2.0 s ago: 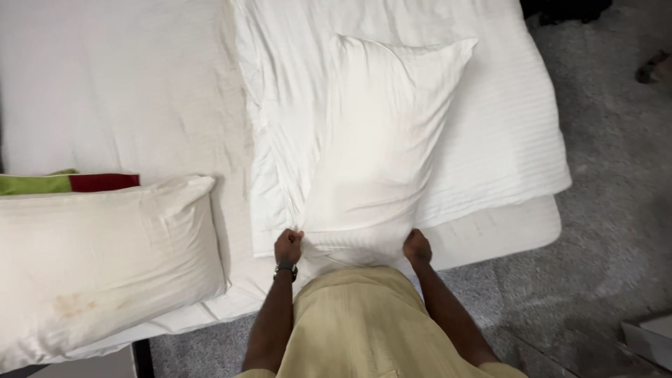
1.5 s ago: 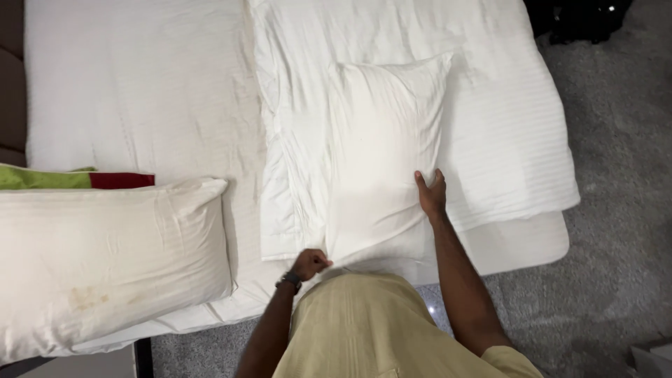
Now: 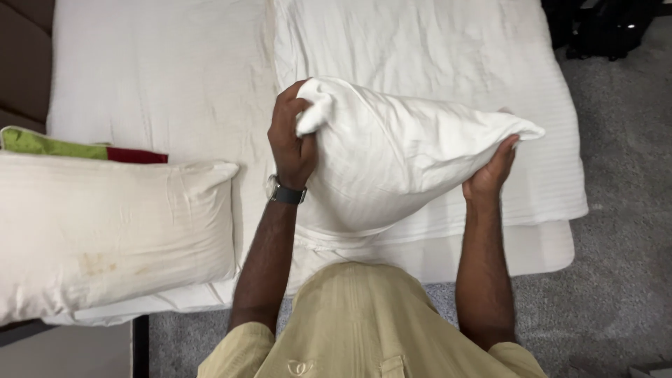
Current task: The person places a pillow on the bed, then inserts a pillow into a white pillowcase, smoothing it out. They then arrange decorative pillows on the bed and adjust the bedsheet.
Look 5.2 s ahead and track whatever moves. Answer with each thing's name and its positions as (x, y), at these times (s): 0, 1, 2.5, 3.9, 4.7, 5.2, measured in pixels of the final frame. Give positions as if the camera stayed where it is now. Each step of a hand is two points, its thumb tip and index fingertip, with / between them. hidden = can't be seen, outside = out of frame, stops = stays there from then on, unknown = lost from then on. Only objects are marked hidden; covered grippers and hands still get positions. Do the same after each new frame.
white pillow in pillowcase: (383, 158) (354, 119) (377, 129) (376, 152) (361, 154) (386, 149)
left hand: (321, 110)/(308, 98) (315, 215)/(284, 194) (329, 216)/(324, 221) (290, 293)/(293, 291) (319, 222)/(294, 199) (362, 252)/(366, 233)
right hand: (517, 137)/(506, 107) (367, 221)/(384, 201) (372, 202)/(373, 198) (408, 262)/(400, 252) (355, 176)/(376, 186) (377, 231)/(394, 200)

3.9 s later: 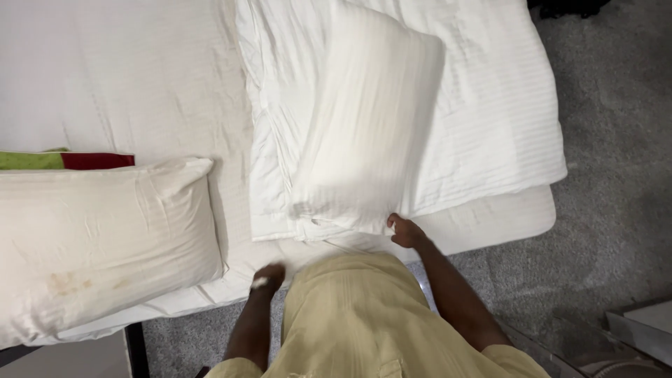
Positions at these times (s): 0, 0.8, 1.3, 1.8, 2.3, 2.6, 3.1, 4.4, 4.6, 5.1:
white pillow in pillowcase: (370, 121) (351, 128) (380, 119) (389, 138) (364, 153) (358, 163) (332, 153) (257, 139) (230, 138) outside
left hand: (282, 266)/(285, 264) (305, 202)/(278, 178) (354, 227)/(357, 207) (327, 199)/(325, 206) (310, 231)/(306, 240) (304, 237)/(297, 240) (295, 252)/(285, 254) (189, 192)/(171, 183) (170, 182)/(168, 186) outside
right hand: (400, 235)/(393, 225) (345, 152)/(367, 161) (368, 207)/(387, 174) (383, 206)/(427, 199) (380, 205)/(422, 187) (375, 179)/(414, 164) (351, 171)/(365, 166) (256, 193)/(282, 206) (211, 179)/(235, 184) outside/(23, 1)

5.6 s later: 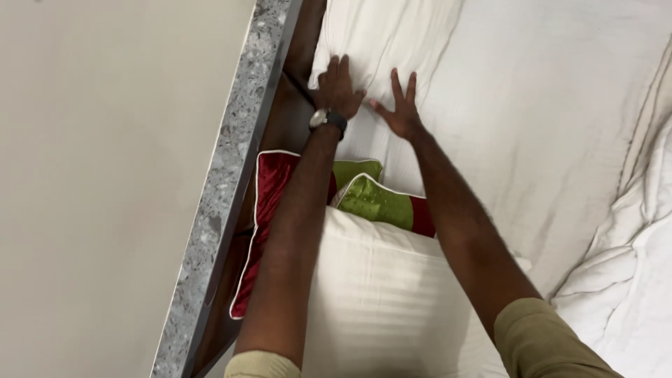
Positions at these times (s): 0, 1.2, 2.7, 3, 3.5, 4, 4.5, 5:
white pillow in pillowcase: (386, 37) (369, 43) stops
stained striped white pillow: (394, 305) (364, 325) outside stops
green cushion with red band: (383, 207) (383, 207) (378, 279) (373, 253) (388, 269) (450, 150) (493, 70) (493, 70)
red and green cushion: (281, 200) (281, 200) (281, 200) (281, 200) (281, 200) (281, 200) (281, 200) (310, 225)
left hand: (364, 91)/(342, 53) (252, 356)/(251, 333) (354, 367)/(323, 357) (350, 331)/(306, 306) (353, 358)/(350, 360) (404, 174)/(386, 193) (379, 140)/(358, 122) (301, 242)/(276, 236)
right hand: (373, 99)/(395, 68) (503, 300)/(512, 288) (511, 351)/(539, 331) (408, 318)/(418, 301) (440, 312)/(417, 297) (519, 229)/(514, 209) (434, 185)/(443, 171) (433, 353)/(441, 329)

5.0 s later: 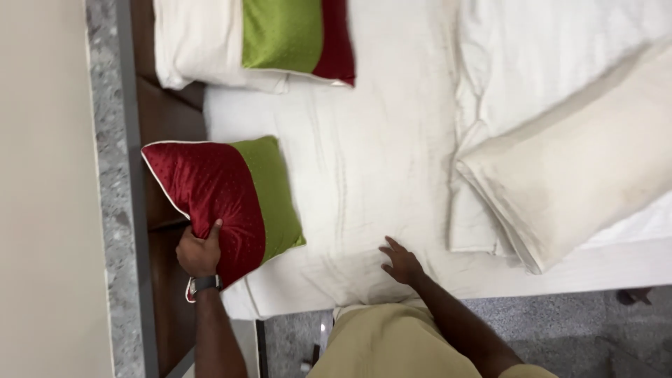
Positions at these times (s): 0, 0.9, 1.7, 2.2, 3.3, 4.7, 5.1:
stained striped white pillow: (583, 168) (583, 168) outside outside outside outside outside
red and green cushion: (229, 208) outside stops
left hand: (223, 221)/(203, 229) (432, 186)/(425, 181) (548, 257)/(535, 243) (569, 238)/(571, 210) (541, 220)/(554, 209) outside outside
right hand: (383, 264)/(381, 244) (530, 233)/(559, 221) (631, 260)/(658, 236) outside outside outside outside

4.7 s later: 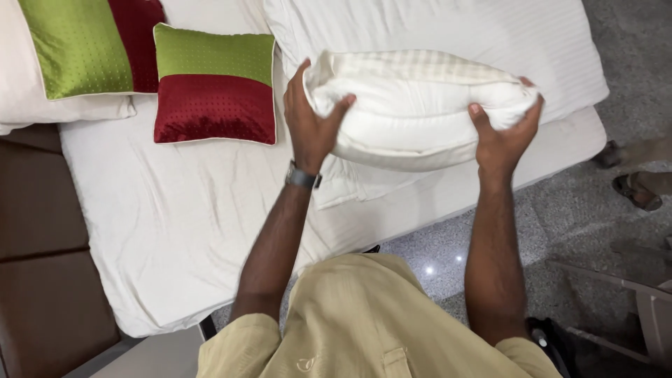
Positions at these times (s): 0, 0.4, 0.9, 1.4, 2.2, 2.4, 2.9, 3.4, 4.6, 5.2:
stained striped white pillow: (415, 110) (406, 120) (452, 95) (447, 94) (443, 114) (416, 159) (358, 216) (197, 244) outside outside
white bedsheet: (200, 205) (200, 205) (200, 205) (200, 205) (200, 205) (200, 205) (200, 205) (200, 205) (200, 205) (124, 257)
left hand: (356, 100)/(305, 61) (329, 87)/(318, 89) (317, 79)/(309, 88) (323, 59)/(320, 50) (378, 172)/(332, 106) (342, 189)/(320, 167) (318, 276)/(297, 267) (163, 338)/(150, 339) outside outside
right hand: (474, 102)/(537, 75) (480, 124)/(490, 118) (627, 58)/(604, 59) (407, 139)/(426, 113) (449, 142)/(462, 107) (442, 199)/(432, 159) (333, 205)/(321, 187) (278, 223)/(278, 208) (162, 266)/(175, 262) (197, 339)/(209, 334)

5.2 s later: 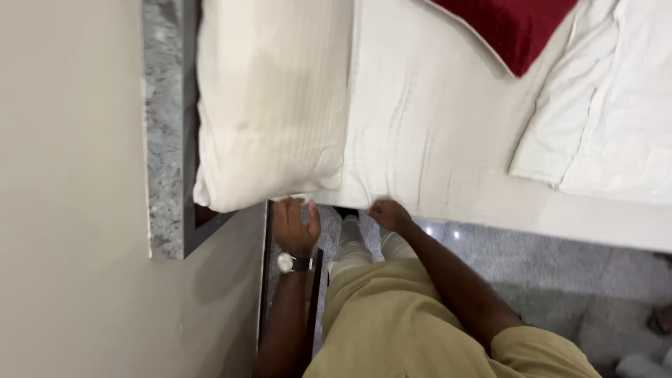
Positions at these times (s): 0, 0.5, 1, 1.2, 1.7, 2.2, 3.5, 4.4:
red and green cushion: (509, 23) (509, 23) (509, 23) (509, 23) (509, 23) (509, 23) outside (582, 40)
white bedsheet: (441, 121) (454, 135) (443, 130) (450, 124) (454, 126) (476, 121) outside outside
left hand: (309, 201)/(300, 199) (287, 187)/(285, 186) (261, 192)/(263, 197) (271, 191)/(270, 200) (287, 185)/(281, 186) (343, 202)/(337, 191) (440, 112)/(439, 120) (450, 62)/(426, 55)
right hand: (367, 212)/(372, 213) (357, 199)/(361, 203) (330, 206)/(343, 209) (425, 198)/(432, 188) (420, 211)/(420, 209) (422, 213)/(427, 202) (502, 134)/(492, 140) (489, 130)/(491, 121)

